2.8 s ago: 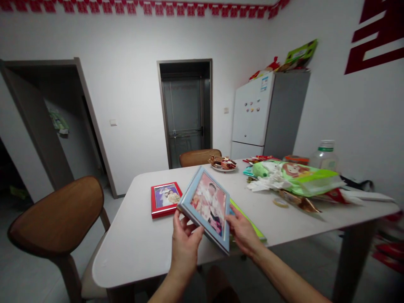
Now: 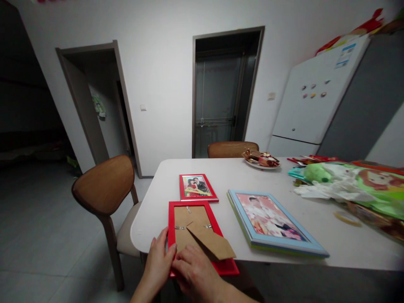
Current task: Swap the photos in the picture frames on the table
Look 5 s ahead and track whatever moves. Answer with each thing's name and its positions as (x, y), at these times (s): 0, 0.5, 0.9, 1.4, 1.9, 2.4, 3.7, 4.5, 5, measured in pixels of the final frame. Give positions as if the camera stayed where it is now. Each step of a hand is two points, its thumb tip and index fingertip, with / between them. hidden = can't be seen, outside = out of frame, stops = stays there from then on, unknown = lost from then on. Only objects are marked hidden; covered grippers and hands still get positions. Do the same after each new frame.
larger brown backing board: (198, 233) (194, 236) (194, 236) (195, 236) (192, 235) (192, 235) (153, 227) (140, 237) (140, 237)
purple wedding photo: hidden hidden hidden hidden hidden hidden (199, 235) (202, 226) (173, 222)
left hand: (173, 243)/(168, 226) (175, 248)/(170, 227) (175, 248)/(171, 227) (174, 247)/(171, 227) (174, 247)/(171, 228) (175, 247)/(172, 227) (141, 228)/(142, 230) (190, 246)/(183, 221) (163, 232)/(158, 212)
right hand: (177, 276)/(170, 271) (213, 229)/(209, 229) (209, 222)/(207, 226) (178, 225)/(179, 229) (188, 214)/(189, 212) (204, 258)/(193, 253) (213, 227)/(211, 216) (216, 219)/(219, 200) (223, 225)/(220, 207)

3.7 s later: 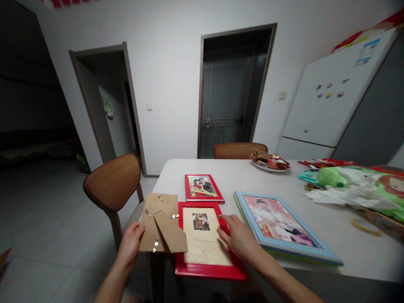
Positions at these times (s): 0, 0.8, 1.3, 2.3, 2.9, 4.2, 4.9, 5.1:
larger red picture frame: (206, 236) (212, 230) (211, 232) (211, 236) stops
larger brown backing board: (162, 223) (151, 231) (151, 231) (151, 231) (151, 231) (157, 231) (202, 231) (210, 234)
purple wedding photo: (205, 234) (208, 225) (180, 220) (179, 230) (199, 223) (210, 229) (219, 215) hidden
left hand: (148, 225)/(149, 226) (197, 244)/(190, 219) (171, 229)/(166, 210) (180, 260)/(184, 233) (185, 227)/(180, 213) (149, 258)/(149, 231) (195, 265)/(194, 242) (209, 268)/(206, 247)
right hand: (219, 227)/(217, 216) (223, 219)/(226, 200) (229, 226)/(227, 208) (195, 228)/(192, 210) (213, 219)/(207, 208) (189, 232)/(187, 224) (226, 251)/(212, 232) (237, 254)/(223, 235)

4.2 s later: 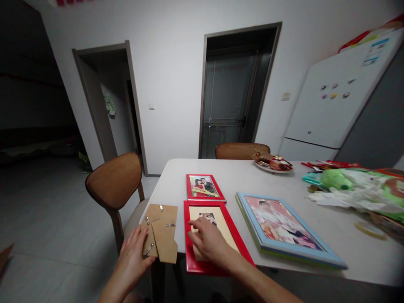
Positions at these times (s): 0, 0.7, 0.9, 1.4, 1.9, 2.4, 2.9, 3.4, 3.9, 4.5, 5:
larger brown backing board: (159, 231) (205, 232) (213, 235) (213, 231) (214, 233) (214, 231) (212, 230) (209, 233) (210, 233) (214, 237) (211, 238)
purple wedding photo: (211, 230) (221, 216) hidden hidden hidden hidden hidden hidden hidden hidden hidden
left hand: (151, 257)/(150, 230) (197, 265)/(195, 242) (211, 269)/(208, 247) (212, 277)/(208, 249) (212, 278)/(207, 259) (209, 274)/(206, 252) (208, 276)/(204, 244) (207, 278)/(204, 250) (208, 281)/(204, 248) (205, 281)/(211, 255) (207, 287)/(212, 262)
right hand: (191, 232)/(188, 224) (228, 253)/(214, 233) (240, 255)/(225, 236) (227, 239)/(221, 233) (227, 229)/(226, 232) (216, 264)/(209, 265) (204, 235)/(198, 232) (200, 223)/(196, 221) (202, 204)/(205, 209) (209, 214)/(208, 212) (204, 206)/(206, 211)

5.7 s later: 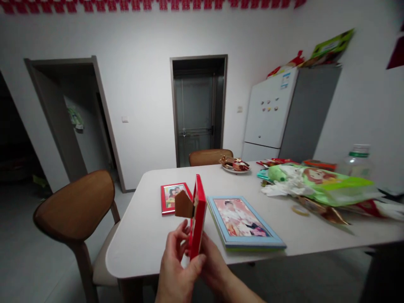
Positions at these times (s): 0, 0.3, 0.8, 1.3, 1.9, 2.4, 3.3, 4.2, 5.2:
larger red picture frame: (198, 219) (230, 205) (240, 216) (243, 219) stops
smaller red picture frame: (175, 197) (175, 197) (175, 197) (177, 196) (184, 230) (167, 232) (174, 242) stops
purple wedding photo: hidden (230, 204) (240, 215) stops
smaller brown backing board: hidden hidden hidden hidden hidden (165, 230) (169, 241) stops
colorful couple photo: (174, 196) (174, 196) (174, 196) (176, 195) (184, 229) hidden hidden hidden hidden
left hand: (199, 249)/(187, 235) (223, 227)/(205, 204) (230, 240)/(223, 223) (179, 238)/(176, 223) (191, 268)/(194, 252) (156, 237)/(145, 224) (159, 283)/(150, 259) (165, 288)/(165, 269) (166, 287)/(167, 263)
right hand: (194, 229)/(191, 223) (241, 204)/(239, 193) (251, 207)/(248, 200) (179, 214)/(175, 206) (207, 247)/(199, 240) (179, 238)/(175, 224) (169, 260)/(166, 259) unknown

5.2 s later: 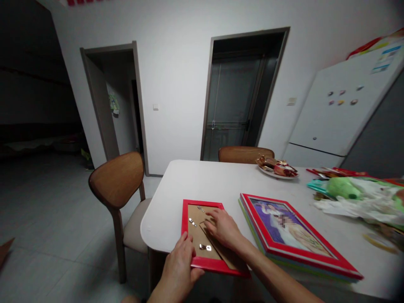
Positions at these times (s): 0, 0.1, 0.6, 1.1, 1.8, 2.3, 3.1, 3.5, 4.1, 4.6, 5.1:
smaller brown backing board: (208, 231) (208, 231) (202, 222) (163, 225) (162, 227) (162, 227) (162, 227) (162, 227) (162, 227) (162, 227) (166, 227)
colorful couple photo: hidden hidden hidden (209, 230) (207, 218) (179, 227) (180, 223) (191, 216) (212, 226) stops
left hand: (197, 271)/(198, 250) (197, 271)/(199, 251) (187, 231)/(184, 218) (150, 228)/(148, 220) (214, 238)/(219, 220) (159, 239)/(154, 227) (185, 250)/(188, 225) (180, 215)/(182, 210) (201, 255)/(204, 235) (205, 256)/(208, 243) (151, 254)/(153, 231)
right hand: (206, 222)/(205, 214) (208, 234)/(208, 225) (207, 224)/(203, 212) (232, 231)/(228, 216) (223, 215)/(226, 198) (230, 229)/(227, 216) (193, 221)/(195, 205) (204, 216)/(205, 207) (225, 218)/(219, 208) (216, 223)/(216, 214) (183, 233)/(181, 221)

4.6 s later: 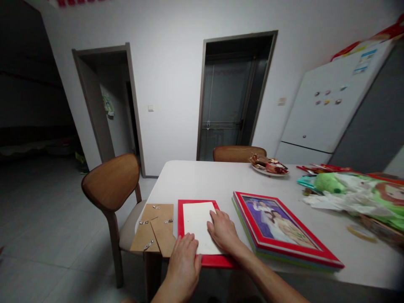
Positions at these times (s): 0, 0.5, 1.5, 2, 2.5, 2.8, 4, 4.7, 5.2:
smaller red picture frame: (204, 230) (204, 230) (203, 229) (201, 228) (199, 229) (200, 229) (198, 230) (197, 232) (194, 229)
smaller brown backing board: (154, 228) (156, 227) (203, 230) (202, 228) (198, 229) (199, 230) (195, 229) (190, 230) (185, 229)
left hand: (198, 255)/(201, 242) (145, 256)/(148, 232) (197, 254)/(196, 236) (198, 266)/(198, 247) (196, 264)/(197, 247) (196, 266)/(196, 244) (192, 267)/(195, 243) (192, 270)/(193, 245) (190, 268)/(189, 242)
right hand: (210, 222)/(209, 213) (176, 233)/(175, 222) (220, 244)/(211, 234) (215, 230)/(210, 225) (214, 224)/(212, 227) (214, 230)/(211, 229) (185, 228)/(183, 231) (183, 225)/(182, 232) (196, 259)/(193, 264)

